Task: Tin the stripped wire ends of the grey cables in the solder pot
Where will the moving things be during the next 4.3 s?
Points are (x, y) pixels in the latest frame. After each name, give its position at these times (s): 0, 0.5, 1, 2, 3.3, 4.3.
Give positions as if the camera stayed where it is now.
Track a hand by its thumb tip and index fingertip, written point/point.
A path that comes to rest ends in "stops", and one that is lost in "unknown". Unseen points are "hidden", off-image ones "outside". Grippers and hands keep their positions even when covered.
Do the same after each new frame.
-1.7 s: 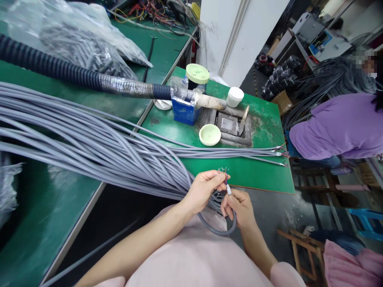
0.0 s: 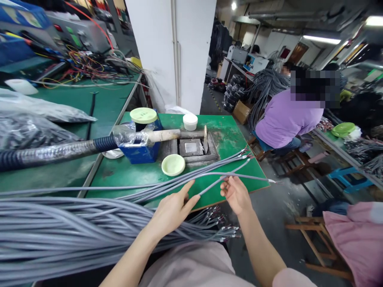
grey cable with stripped wire ends: (226, 174) (225, 191) (226, 247) (221, 198) (206, 198) (213, 179)
left hand: (197, 195)/(195, 181) (204, 204)/(207, 190) (209, 203)/(214, 199) (204, 193)/(204, 194) (172, 201)/(176, 197) (172, 202)/(176, 196)
right hand: (230, 176)/(229, 176) (260, 173)/(265, 164) (226, 210)/(217, 205) (209, 199)/(205, 188) (176, 160)/(179, 163) (197, 142)/(198, 143)

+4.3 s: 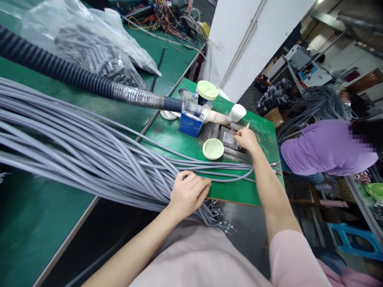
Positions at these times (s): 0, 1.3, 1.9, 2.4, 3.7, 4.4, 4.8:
grey cable with stripped wire ends: (236, 179) (239, 180) (263, 221) (253, 202) (248, 255) (237, 250) (229, 235)
left hand: (206, 185)/(212, 182) (207, 185)/(211, 182) (248, 194)/(246, 181) (249, 187)/(246, 186) (251, 217)/(251, 223) (235, 207)/(235, 210) (221, 190)/(224, 189)
right hand: (237, 137)/(237, 138) (240, 137)/(240, 141) (256, 181)/(262, 191) (253, 190)/(250, 193) (247, 198)/(245, 200) (232, 193)/(231, 198) (235, 207)/(230, 201)

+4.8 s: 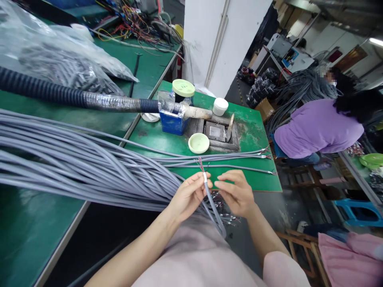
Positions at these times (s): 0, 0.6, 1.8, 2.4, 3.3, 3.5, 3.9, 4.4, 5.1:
grey cable with stripped wire ends: (217, 215) (225, 208) (224, 206) (237, 202) (227, 167) (226, 167) (234, 164) (234, 150) (236, 152)
left hand: (205, 177)/(209, 175) (203, 178)/(206, 180) (208, 181)/(210, 186) (203, 173)/(205, 180) (197, 178)/(201, 174) (198, 178)/(201, 174) (194, 177)/(196, 169) stops
right hand: (220, 190)/(213, 184) (214, 186)/(202, 182) (220, 176)/(209, 172) (215, 177)/(208, 170) (198, 134)/(196, 134) (197, 134)/(195, 135) (212, 124)/(209, 124) (220, 119)/(218, 120) (222, 120)/(220, 120)

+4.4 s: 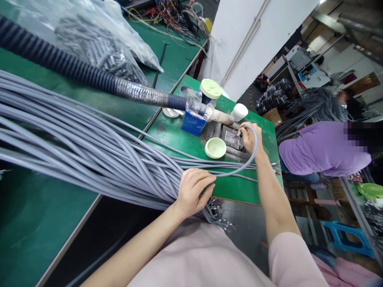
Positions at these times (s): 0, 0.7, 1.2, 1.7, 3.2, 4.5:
grey cable with stripped wire ends: (250, 162) (253, 165) (247, 243) (236, 224) (240, 235) hidden
grey cable with stripped wire ends: (239, 175) (239, 175) (239, 175) (239, 175) (239, 175) (241, 183)
left hand: (211, 185)/(216, 180) (212, 185)/(216, 180) (231, 191)/(233, 204) (237, 204)/(233, 221) (240, 198)/(234, 216) (233, 184)/(231, 183)
right hand: (242, 128)/(239, 128) (245, 131)/(241, 130) (242, 217)/(234, 211) (231, 230)/(225, 233) (237, 219)/(227, 232) (243, 220)/(234, 212)

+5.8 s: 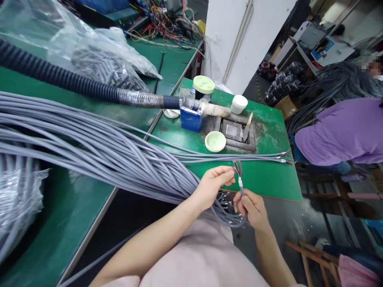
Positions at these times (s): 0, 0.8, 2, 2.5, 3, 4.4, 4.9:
grey cable with stripped wire ends: (238, 224) (236, 225) (246, 180) (239, 189) (236, 180) (244, 176) (245, 180)
left hand: (236, 172)/(236, 175) (236, 172)/(233, 174) (236, 174)/(233, 176) (219, 178)/(222, 173) stops
right hand: (242, 196)/(235, 202) (240, 198)/(232, 206) (237, 176)/(232, 172) (225, 142)/(227, 149) (212, 139)/(215, 141) (237, 128)/(239, 131) (239, 128)/(241, 135)

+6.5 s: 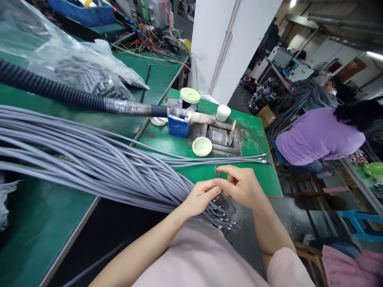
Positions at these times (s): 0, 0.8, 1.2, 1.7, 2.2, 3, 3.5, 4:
grey cable with stripped wire ends: (226, 199) (224, 208) (223, 205) (223, 199) (224, 200) (218, 207) (213, 211) (242, 192)
left hand: (221, 188)/(227, 192) (219, 192)/(223, 199) (220, 189)/(224, 191) (223, 186)/(228, 185) (220, 187)/(225, 191) (209, 181)/(212, 184) (203, 178)/(206, 181) (197, 176)/(200, 172)
right hand: (216, 180)/(216, 176) (215, 178)/(215, 182) (230, 159)/(229, 165) (218, 170)/(218, 176) (221, 178)/(218, 175) (217, 179)/(213, 178) (215, 196)/(204, 192) (226, 149)/(220, 146)

